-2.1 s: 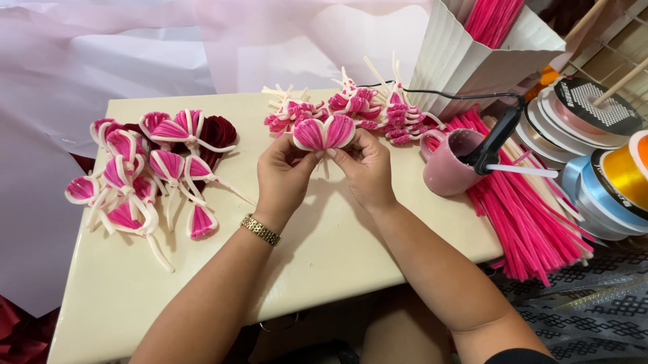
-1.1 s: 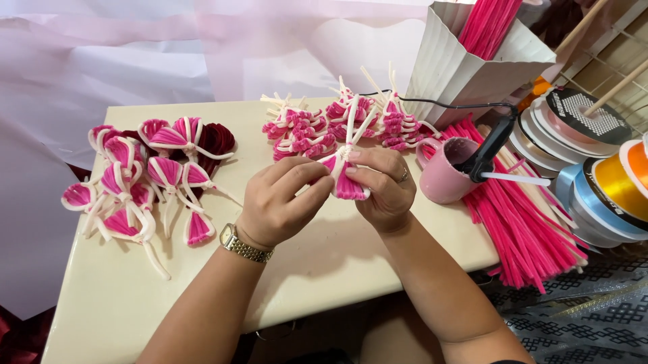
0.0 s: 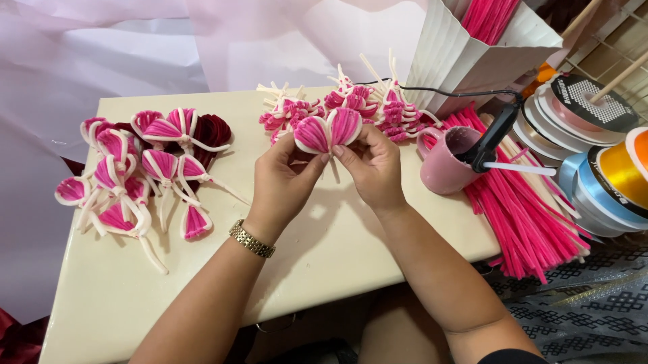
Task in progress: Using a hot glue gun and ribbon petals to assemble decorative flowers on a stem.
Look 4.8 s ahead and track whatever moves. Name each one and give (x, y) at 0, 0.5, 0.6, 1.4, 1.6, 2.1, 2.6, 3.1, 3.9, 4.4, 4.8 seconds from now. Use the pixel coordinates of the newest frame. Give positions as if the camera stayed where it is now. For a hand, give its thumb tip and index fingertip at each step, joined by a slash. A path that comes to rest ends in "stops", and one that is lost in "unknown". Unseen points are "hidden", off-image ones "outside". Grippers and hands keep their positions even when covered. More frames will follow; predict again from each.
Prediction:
pink and white pipe-cleaner petal pair: (328, 134) (327, 136) (326, 136) (322, 133) (323, 131) (322, 132) (342, 120) (383, 101) (378, 103) (324, 134) (322, 137)
left hand: (326, 154)/(316, 144) (320, 155)/(314, 149) (318, 154)/(313, 150) (326, 151)/(319, 148) (323, 151)/(317, 148) (325, 152)/(317, 150) (332, 161)/(322, 140) (311, 184)/(306, 186) (302, 168)/(291, 184) (324, 155)/(318, 156) (315, 156)/(317, 158)
right hand: (332, 143)/(336, 135) (329, 143)/(335, 139) (329, 144)/(334, 140) (325, 143)/(327, 143) (326, 145)/(326, 146) (326, 145)/(327, 148) (345, 133)/(345, 135) (381, 115)/(382, 115) (375, 119)/(376, 119) (329, 141)/(330, 141) (327, 145)/(326, 147)

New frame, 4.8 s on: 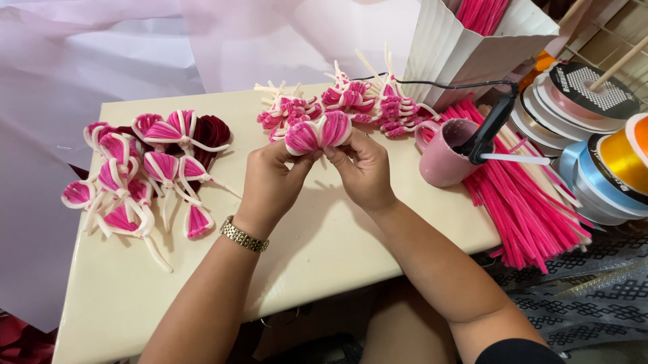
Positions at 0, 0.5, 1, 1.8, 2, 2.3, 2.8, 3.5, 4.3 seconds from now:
pink and white pipe-cleaner petal pair: (318, 134) (320, 135) (328, 143) (314, 131) (305, 125) (314, 129) (318, 129) (331, 120) (328, 120)
left hand: (313, 153)/(314, 156) (311, 150)/(313, 154) (317, 159)/(310, 167) (310, 150)/(312, 153) (307, 144)/(305, 146) (317, 149)/(312, 151) (321, 148)/(317, 147) (307, 138)/(309, 163) (305, 152)/(316, 148)
right hand: (323, 142)/(322, 144) (325, 143)/(323, 148) (330, 140)/(328, 127) (345, 130)/(330, 124) (335, 141)/(341, 125) (331, 135)/(335, 152) (322, 143)/(322, 130) (336, 133)/(336, 126) (334, 133)/(333, 128)

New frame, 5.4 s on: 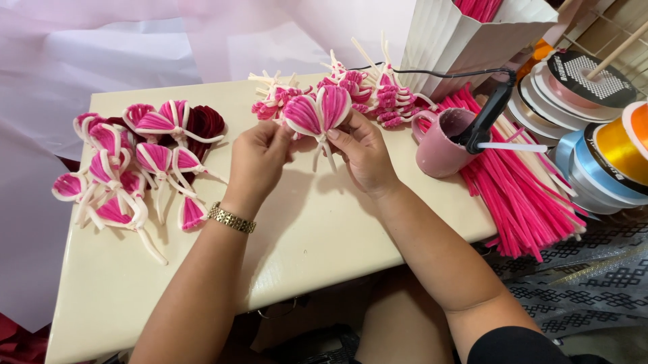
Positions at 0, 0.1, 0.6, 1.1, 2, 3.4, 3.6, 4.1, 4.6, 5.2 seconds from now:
pink and white pipe-cleaner petal pair: (318, 114) (320, 114) (314, 126) (322, 154) (326, 162) (324, 162) (324, 163) (324, 163) (329, 154) (329, 155)
left hand: (288, 127)/(291, 144) (318, 149)/(308, 137) (312, 141)/(309, 139) (312, 142)/(315, 142) (316, 149)/(323, 149) (315, 150)/(321, 150) (315, 150)/(320, 149) (313, 150)/(320, 150) (319, 156)/(326, 153) (319, 158)/(326, 155)
right hand: (325, 128)/(322, 121) (327, 127)/(325, 121) (317, 139)/(318, 132) (314, 153)/(321, 137) (324, 155)/(326, 147) (320, 157)/(324, 148) (320, 157)/(324, 148) (319, 157)/(325, 148) (325, 146)/(328, 141) (323, 147)/(328, 143)

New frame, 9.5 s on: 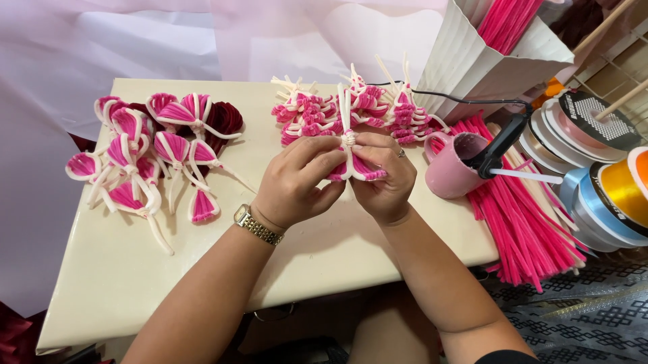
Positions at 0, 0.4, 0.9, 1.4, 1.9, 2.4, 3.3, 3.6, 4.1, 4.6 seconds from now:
pink and white pipe-cleaner petal pair: (351, 163) (349, 163) (361, 141) (338, 122) (334, 118) (337, 120) stops
left hand: (341, 167)/(348, 159) (344, 167)/(346, 159) (340, 155)/(340, 141) (338, 148)/(333, 149) (335, 144)/(326, 145) (338, 145)/(327, 146) stops
right hand: (343, 153)/(352, 150) (341, 156)/(352, 154) (349, 147)/(353, 146) (363, 143)/(363, 137) (376, 139)/(374, 135) (370, 140)/(374, 137) (373, 144)/(369, 136) (367, 139)/(377, 136) (380, 140)/(388, 136) (378, 143)/(384, 138)

